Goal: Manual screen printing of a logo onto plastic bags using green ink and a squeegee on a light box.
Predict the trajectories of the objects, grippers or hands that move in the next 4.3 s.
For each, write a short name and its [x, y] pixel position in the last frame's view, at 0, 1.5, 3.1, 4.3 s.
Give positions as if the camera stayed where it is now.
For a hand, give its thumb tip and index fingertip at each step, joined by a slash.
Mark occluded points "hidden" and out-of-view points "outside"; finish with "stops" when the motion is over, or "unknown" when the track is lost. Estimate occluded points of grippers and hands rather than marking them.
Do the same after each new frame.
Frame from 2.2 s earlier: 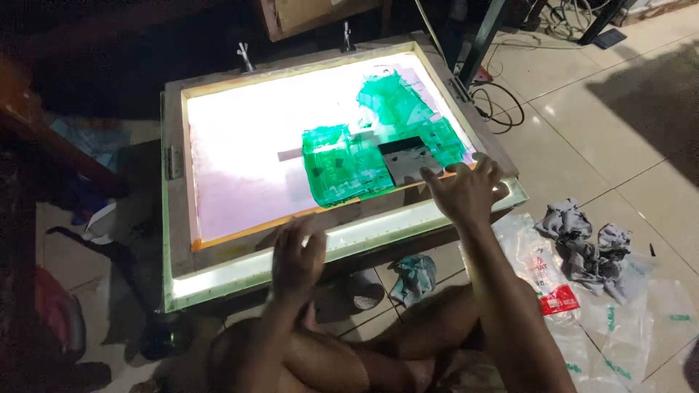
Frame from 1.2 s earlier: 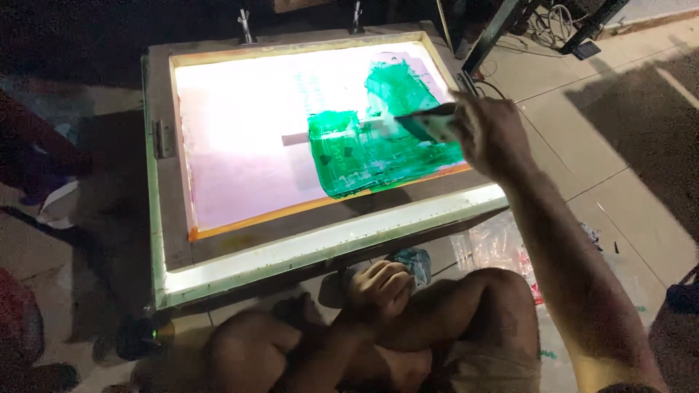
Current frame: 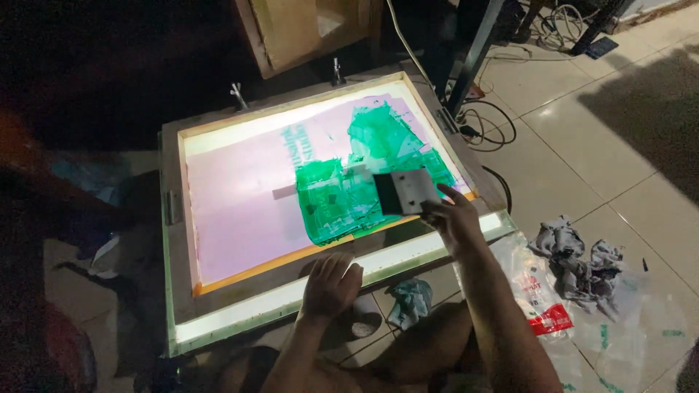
small metal-handled squeegee with black blade: [406, 192] [378, 191] [417, 175] hidden
left hand: [364, 266]/[355, 265] [359, 268]/[351, 271] [354, 385]/[343, 383] outside
right hand: [428, 208]/[441, 187] [394, 201]/[391, 186] [424, 190]/[426, 178] [301, 262]/[311, 249]

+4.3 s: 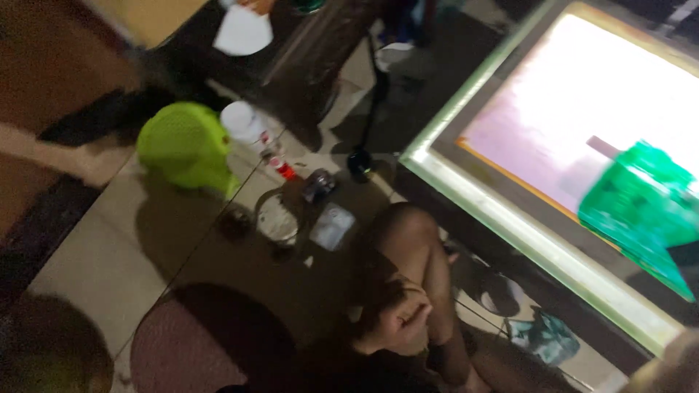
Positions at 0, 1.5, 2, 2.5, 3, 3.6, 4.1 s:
translucent white plastic bottle: [332, 227] [484, 234] [658, 222] [683, 141] outside outside outside
left hand: [430, 308]/[426, 303] [491, 269]/[485, 223] [641, 252]/[679, 195] [698, 156]/outside outside outside outside
right hand: [570, 208]/[592, 208] outside outside outside outside outside outside

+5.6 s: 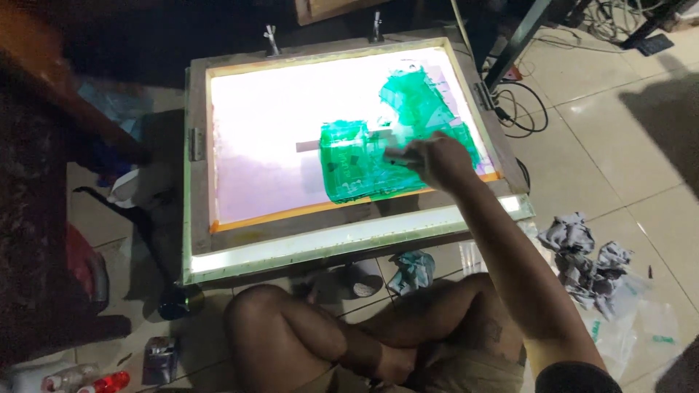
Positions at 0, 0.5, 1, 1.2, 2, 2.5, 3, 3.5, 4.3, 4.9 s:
small metal-handled squeegee with black blade: [406, 156] [412, 151] [405, 156] [408, 177] [429, 149] [428, 164] [402, 164] [454, 132] [400, 152] [417, 154]
right hand: [417, 168]/[415, 156] [419, 154]/[419, 158] [420, 155]/[417, 159] [422, 166]/[414, 170] [441, 152]/[438, 160] [444, 159]/[446, 168] [418, 163]/[416, 163] [459, 150]/[465, 136] [410, 168]/[413, 155] [425, 164]/[423, 154]

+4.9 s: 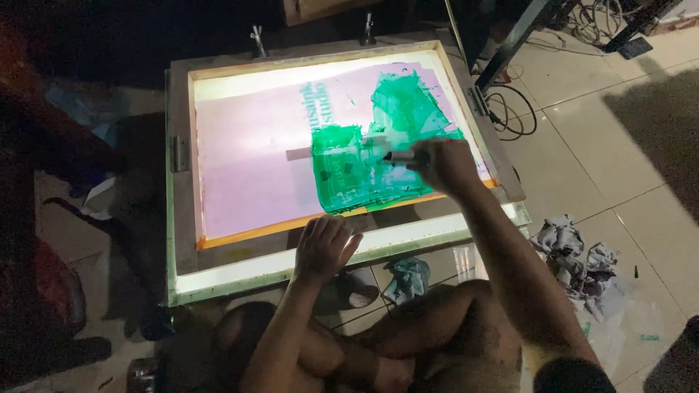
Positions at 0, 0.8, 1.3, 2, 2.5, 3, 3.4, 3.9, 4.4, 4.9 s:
small metal-handled squeegee with black blade: [407, 158] [387, 159] [389, 154] [384, 128] [387, 142] [415, 138] [397, 165] [373, 169] [372, 172] [390, 177]
right hand: [416, 169]/[414, 158] [394, 163]/[395, 160] [397, 163]/[399, 163] [397, 139]/[389, 129] [397, 151]/[396, 146] [427, 158]/[424, 142] [412, 177]/[411, 162] [385, 178]/[389, 170] [380, 176]/[382, 167] [397, 181]/[395, 178]

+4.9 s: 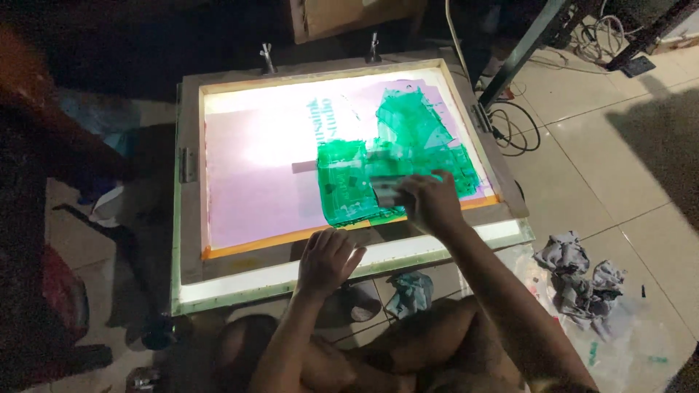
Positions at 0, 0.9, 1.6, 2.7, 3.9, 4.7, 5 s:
small metal-handled squeegee with black blade: [395, 191] [408, 200] [399, 201] [382, 204] [383, 185] [394, 196] [377, 185]
right hand: [402, 195]/[400, 192] [417, 194]/[416, 195] [413, 208]/[412, 199] [386, 213]/[383, 208] [401, 191]/[397, 188] [406, 190]/[402, 193] [391, 182]/[390, 186]

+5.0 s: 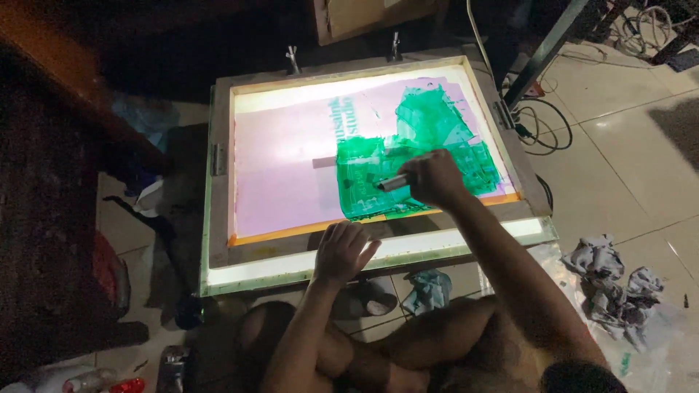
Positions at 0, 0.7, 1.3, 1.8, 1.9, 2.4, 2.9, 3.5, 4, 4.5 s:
small metal-handled squeegee with black blade: [396, 181] [404, 180] [411, 171] [421, 137] [412, 161] [482, 149] [457, 149] [422, 140] [403, 175] [422, 138]
right hand: [410, 178]/[409, 182] [418, 195]/[416, 183] [421, 190]/[427, 173] [437, 154]/[431, 136] [428, 170]/[423, 162] [485, 167]/[498, 159] [459, 166]/[472, 152] [430, 156]/[436, 139] [422, 183]/[420, 170] [439, 146]/[431, 141]

